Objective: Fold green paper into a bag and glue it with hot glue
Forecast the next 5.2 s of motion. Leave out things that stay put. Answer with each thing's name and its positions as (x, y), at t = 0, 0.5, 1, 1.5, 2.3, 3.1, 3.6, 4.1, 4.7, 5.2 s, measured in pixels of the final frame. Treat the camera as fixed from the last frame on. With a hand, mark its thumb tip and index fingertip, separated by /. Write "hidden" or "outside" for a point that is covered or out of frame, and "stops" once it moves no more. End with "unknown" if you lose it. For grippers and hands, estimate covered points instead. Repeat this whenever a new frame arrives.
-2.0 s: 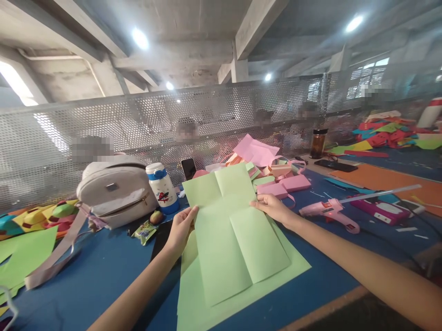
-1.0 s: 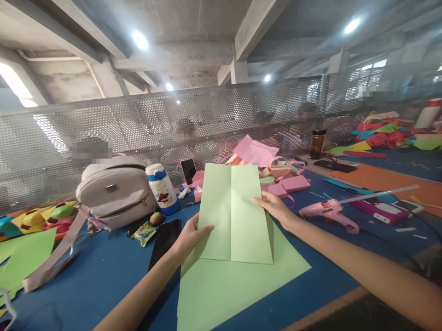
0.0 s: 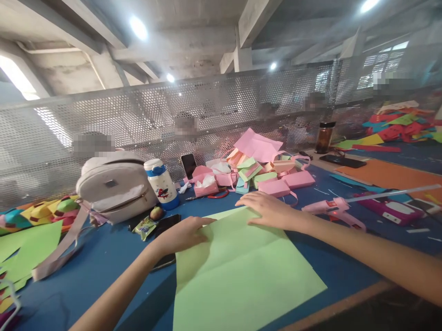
creased light green paper sheet: (235, 234) (238, 236) (239, 241) (234, 245) (233, 248) (234, 249) (234, 248) (233, 248) (235, 249) (238, 258)
left hand: (207, 238)/(221, 225) (209, 243)/(232, 226) (230, 273)/(236, 237) (208, 250)/(228, 242) (211, 249)/(225, 245) (211, 253)/(224, 247) (208, 252)/(223, 245) (209, 251)/(224, 246) (218, 256)/(229, 251) (237, 307)/(235, 268)
right hand: (248, 222)/(237, 209) (258, 220)/(245, 223) (253, 254)/(235, 228) (256, 251)/(237, 236) (255, 255)/(237, 245) (255, 256)/(237, 246) (256, 255)/(238, 246) (256, 254)/(238, 247) (254, 253)/(237, 245) (248, 257)/(235, 247)

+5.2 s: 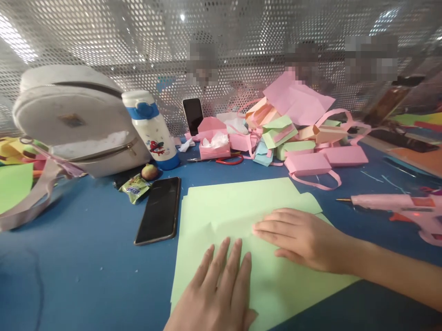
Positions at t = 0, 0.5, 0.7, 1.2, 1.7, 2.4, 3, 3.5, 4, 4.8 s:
left hand: (252, 309)/(251, 259) (254, 311)/(250, 257) (256, 313)/(260, 258) (255, 324)/(271, 261) outside/(267, 259) outside/(264, 260) outside/(268, 260) outside/(270, 260) outside/(272, 261) (233, 229)/(232, 210)
right hand: (273, 252)/(253, 233) (270, 253)/(253, 237) (269, 253)/(253, 238) (266, 243)/(250, 235) (227, 241)/(227, 229) (188, 251)/(193, 235) (235, 228)/(235, 222) (281, 213)/(277, 211) (299, 206)/(304, 211) (287, 218)/(277, 199)

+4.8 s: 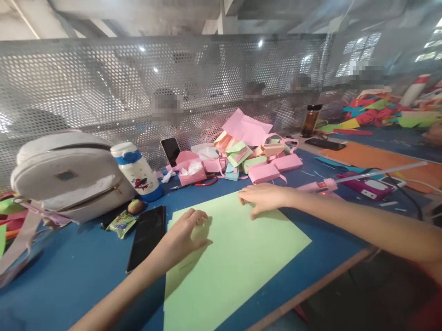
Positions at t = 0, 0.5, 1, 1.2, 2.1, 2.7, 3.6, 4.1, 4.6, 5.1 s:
creased light green paper sheet: (231, 244) (232, 240) (230, 242) (231, 244) (236, 255) (228, 247) (227, 245) (228, 244) (230, 248) (232, 248)
left hand: (210, 236)/(209, 222) (196, 244)/(193, 241) (179, 253)/(189, 253) (177, 256)/(195, 253) (236, 317)/(228, 259) (195, 240)/(196, 246) (191, 242)/(191, 247) (182, 248)/(187, 255) (190, 281)/(210, 255) (212, 293)/(213, 258)
right hand: (252, 218)/(243, 205) (257, 214)/(250, 209) (260, 209)/(258, 215) (261, 210)/(260, 219) (233, 291)/(212, 254) (235, 220)/(235, 221) (239, 216)/(237, 217) (244, 212)/(242, 219) (251, 223)/(241, 228) (243, 259)/(228, 235)

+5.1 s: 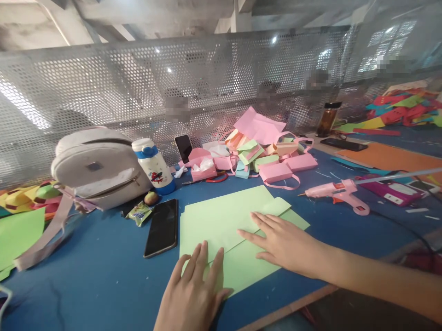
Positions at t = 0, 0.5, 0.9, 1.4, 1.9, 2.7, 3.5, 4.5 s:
left hand: (222, 283)/(223, 250) (199, 298)/(199, 271) (201, 299)/(207, 269) (213, 299)/(211, 263) (209, 296)/(213, 262) (210, 296)/(216, 263) (224, 266)/(226, 257) (254, 263)/(261, 229)
right hand: (253, 254)/(238, 230) (253, 254)/(239, 230) (252, 258)/(238, 233) (244, 277)/(227, 245) (252, 263)/(236, 244) (300, 224)/(284, 213) (299, 224)/(287, 209) (273, 231)/(263, 206)

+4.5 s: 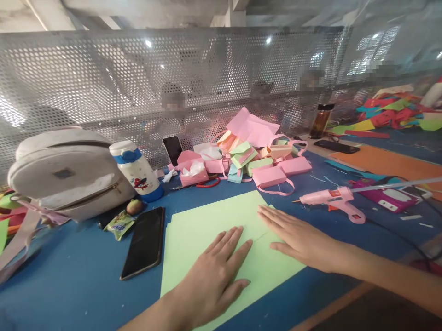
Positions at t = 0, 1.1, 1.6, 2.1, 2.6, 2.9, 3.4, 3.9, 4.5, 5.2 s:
creased light green paper sheet: (236, 250) (236, 260) (239, 253) (239, 260) (237, 260) (236, 256) (236, 259) (236, 261) (238, 255) (238, 254)
left hand: (247, 285)/(254, 244) outside/(198, 297) (274, 279)/(260, 232) outside/(216, 267) outside/(205, 279) (244, 301)/(249, 250) (242, 303)/(247, 248) (212, 327)/(215, 268) (206, 259)/(220, 246) (202, 240)/(199, 242)

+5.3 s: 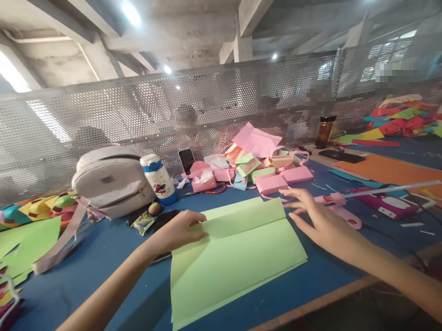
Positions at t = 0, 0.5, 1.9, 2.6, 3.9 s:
creased light green paper sheet: (236, 246) (228, 215) (255, 236) (239, 243) (236, 246)
left hand: (208, 234)/(205, 237) (219, 220)/(216, 211) (232, 248)/(235, 251) (240, 271)/(247, 258) (222, 263)/(230, 238)
right hand: (290, 214)/(282, 196) (290, 219)/(270, 206) (258, 220)/(247, 207) (251, 227)/(232, 226) (246, 242)/(228, 228)

